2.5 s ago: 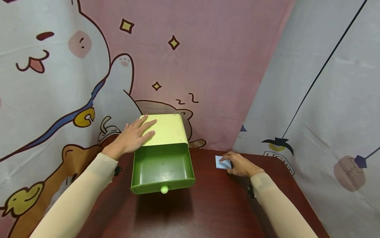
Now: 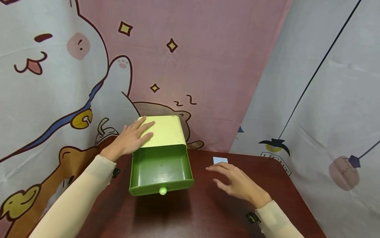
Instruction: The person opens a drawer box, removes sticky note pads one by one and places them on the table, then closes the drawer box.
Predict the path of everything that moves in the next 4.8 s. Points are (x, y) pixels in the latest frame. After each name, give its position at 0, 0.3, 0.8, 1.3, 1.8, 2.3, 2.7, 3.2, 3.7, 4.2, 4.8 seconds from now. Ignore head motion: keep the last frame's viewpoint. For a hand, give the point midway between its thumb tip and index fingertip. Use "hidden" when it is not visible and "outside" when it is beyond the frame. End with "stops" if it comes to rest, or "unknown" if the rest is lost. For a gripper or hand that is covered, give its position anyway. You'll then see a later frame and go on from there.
right hand: (215, 176) (212, 179) (209, 181) (206, 183) (202, 189) (194, 195) (187, 195) (178, 196) (170, 197) (167, 197) (166, 197)

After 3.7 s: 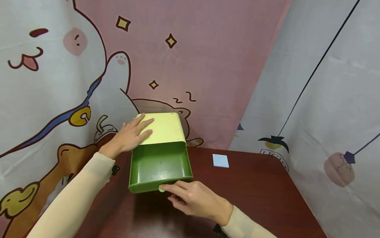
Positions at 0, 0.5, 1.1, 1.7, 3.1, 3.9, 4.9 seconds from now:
green drawer with round knob: (160, 168) (160, 168) (161, 167) (160, 168) (159, 164) (159, 160) (159, 155)
right hand: (170, 194) (167, 195) (165, 195) (165, 194) (162, 180) (162, 173) (162, 163)

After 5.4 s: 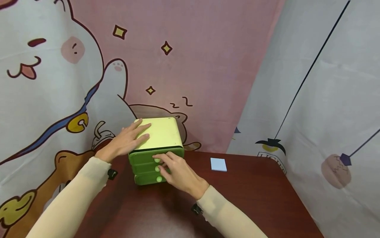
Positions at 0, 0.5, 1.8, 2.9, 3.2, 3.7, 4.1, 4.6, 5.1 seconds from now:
right hand: (159, 163) (159, 161) (160, 171) (161, 172) (161, 171) (160, 176) (161, 178) (161, 181) (162, 183)

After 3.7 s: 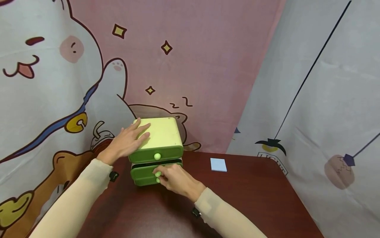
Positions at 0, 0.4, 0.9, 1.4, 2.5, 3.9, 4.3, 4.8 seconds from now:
green drawer with round knob: (156, 172) (156, 173) (157, 174) (157, 175) (157, 180) (157, 184) stops
right hand: (160, 177) (161, 178) (161, 181) (162, 184) (162, 193) (161, 203) (163, 206) (165, 209)

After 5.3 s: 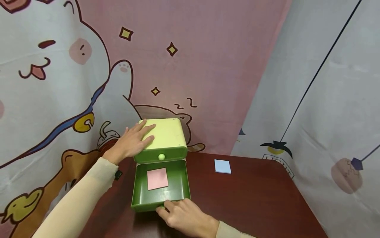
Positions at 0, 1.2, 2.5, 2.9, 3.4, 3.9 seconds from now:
pink sticky note pad: (157, 178) (157, 178) (157, 178) (154, 183) (154, 183) (154, 186)
right hand: (169, 211) (163, 199) (157, 183) (157, 186) (157, 187) (157, 190)

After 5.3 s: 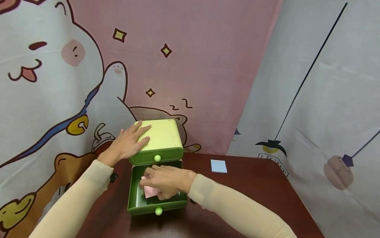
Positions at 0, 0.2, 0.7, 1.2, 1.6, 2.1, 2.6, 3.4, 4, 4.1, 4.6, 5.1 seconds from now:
pink sticky note pad: (151, 189) (152, 188) (153, 186) (158, 184) (162, 181) (171, 179) (181, 178) (197, 177) (206, 177) (208, 176) (217, 174) (224, 172)
right hand: (155, 193) (156, 193) (157, 189) (160, 188) (164, 187) (171, 186) (180, 183) (197, 181) (208, 180) (209, 179) (218, 176) (226, 174)

